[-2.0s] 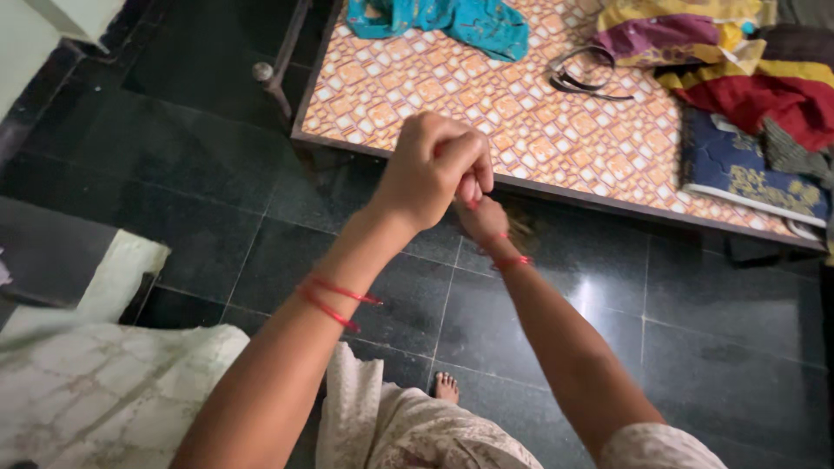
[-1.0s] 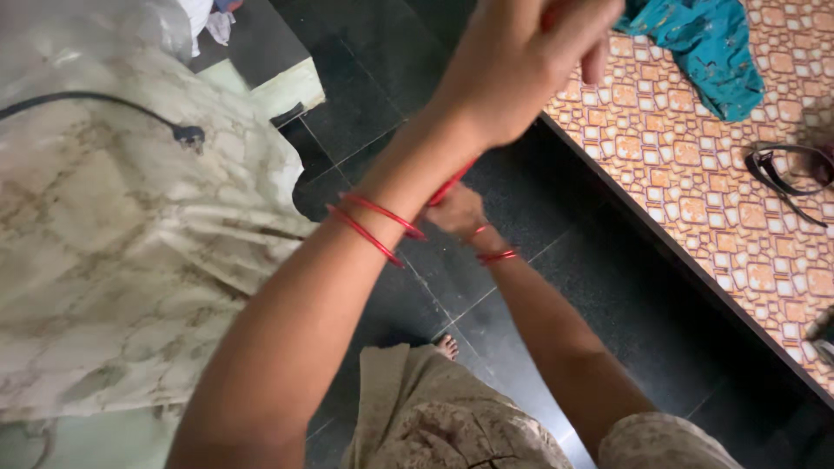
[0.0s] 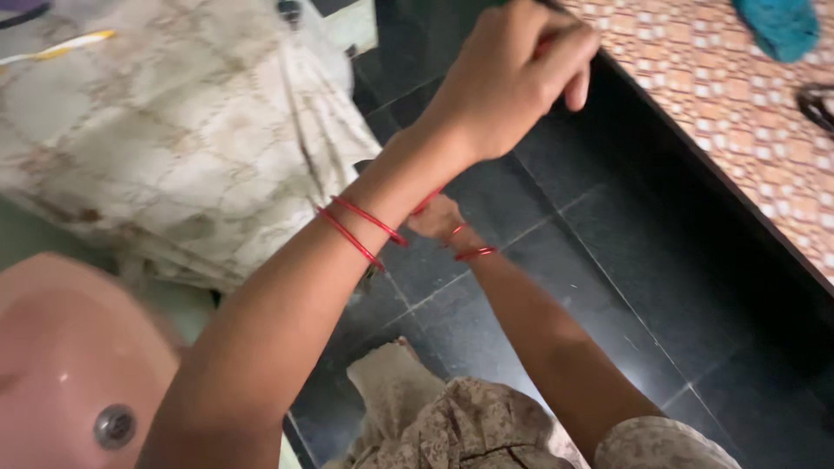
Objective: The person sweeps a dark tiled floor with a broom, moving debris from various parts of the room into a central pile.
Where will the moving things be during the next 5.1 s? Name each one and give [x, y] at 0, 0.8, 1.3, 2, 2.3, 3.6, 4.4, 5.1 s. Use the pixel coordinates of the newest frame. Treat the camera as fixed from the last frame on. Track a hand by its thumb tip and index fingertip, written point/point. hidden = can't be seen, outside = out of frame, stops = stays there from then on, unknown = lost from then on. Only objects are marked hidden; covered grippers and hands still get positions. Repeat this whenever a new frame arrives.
red-handled string mop: [425, 205] outside outside [596, 133] [826, 266] [765, 241] [778, 169] outside
left hand: [587, 44]/[553, 105] outside outside outside outside outside outside outside
right hand: [394, 217]/[392, 196] [777, 430]/[777, 426] [726, 383]/[724, 394] [590, 165]/[599, 155] [723, 267]/[729, 267] [692, 208]/[692, 198] [691, 182]/[704, 173] outside

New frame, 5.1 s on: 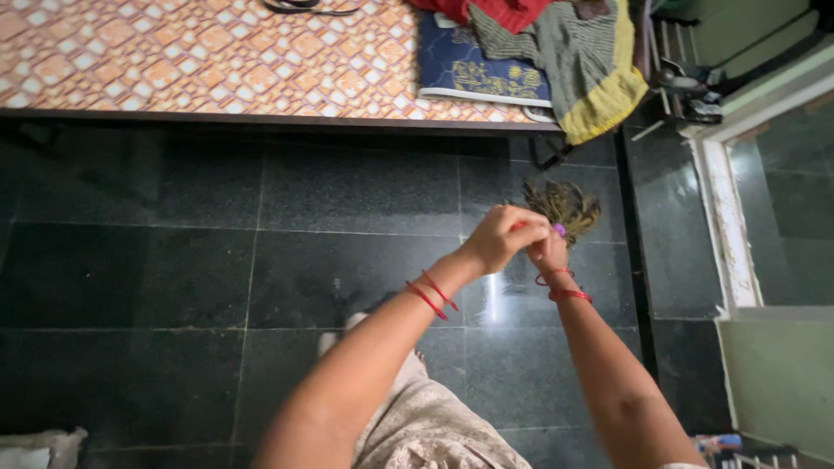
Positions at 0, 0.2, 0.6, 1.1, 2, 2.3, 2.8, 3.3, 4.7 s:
red-handled string mop: [559, 224] [533, 212] [303, 219] [67, 260] [705, 312] [753, 342] [780, 352] [814, 288] outside
left hand: [541, 228]/[537, 247] [502, 232]/[496, 246] [286, 279]/[290, 279] outside [803, 390]/[746, 380] outside outside outside outside
right hand: [524, 230]/[532, 223] [497, 220]/[506, 219] [306, 215]/[313, 194] [102, 264]/[118, 254] [622, 312]/[630, 304] [692, 345]/[700, 340] [740, 300]/[744, 297] [728, 271]/[722, 278] outside

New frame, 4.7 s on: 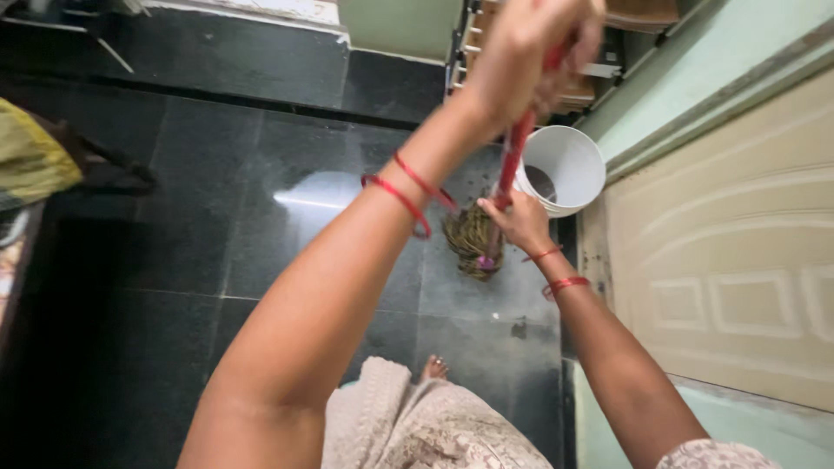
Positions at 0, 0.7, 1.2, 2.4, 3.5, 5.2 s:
red-handled string mop: [503, 193] [228, 189] [477, 265] [273, 382] outside [340, 410]
left hand: [580, 9]/[570, 67] [172, 34]/[196, 80] [645, 232]/[594, 260] outside outside unknown
right hand: [478, 201]/[493, 197] [254, 187]/[269, 179] [463, 247]/[470, 229] [324, 334]/[336, 311] outside [307, 422]/[317, 389]

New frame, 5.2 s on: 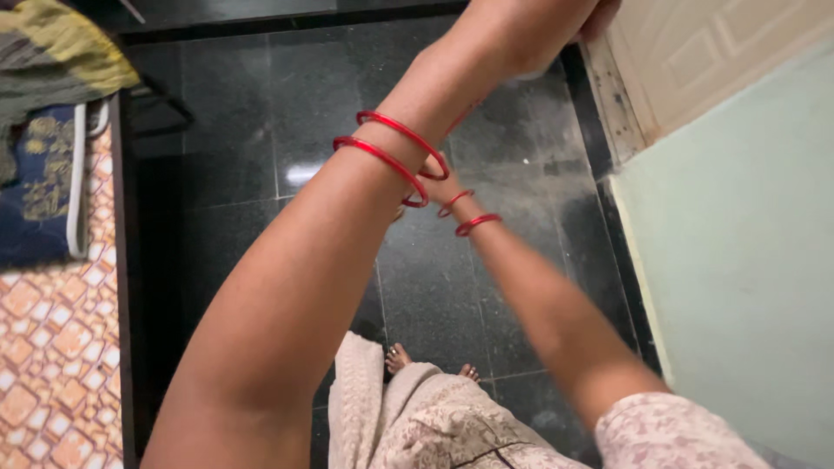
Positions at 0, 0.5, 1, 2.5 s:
red-handled string mop: [424, 169] [314, 211] [548, 204] [507, 201]
right hand: [399, 182]/[399, 160] [427, 186]/[430, 161] [590, 216]/[598, 215] [483, 222]/[489, 217]

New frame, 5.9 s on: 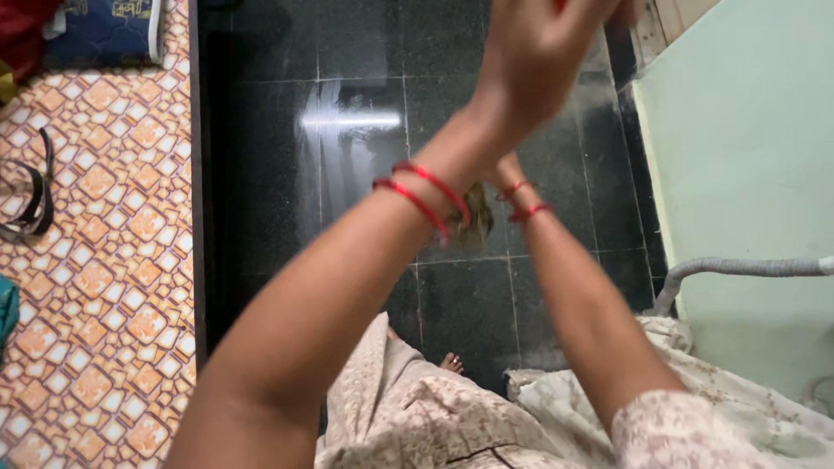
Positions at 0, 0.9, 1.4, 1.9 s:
red-handled string mop: [477, 211] [580, 245] [757, 254] [560, 291]
left hand: [599, 4]/[601, 53] [646, 59]/[653, 111] outside unknown
right hand: [468, 145]/[476, 154] [557, 254]/[555, 262] [586, 225]/[584, 230] [537, 286]/[539, 297]

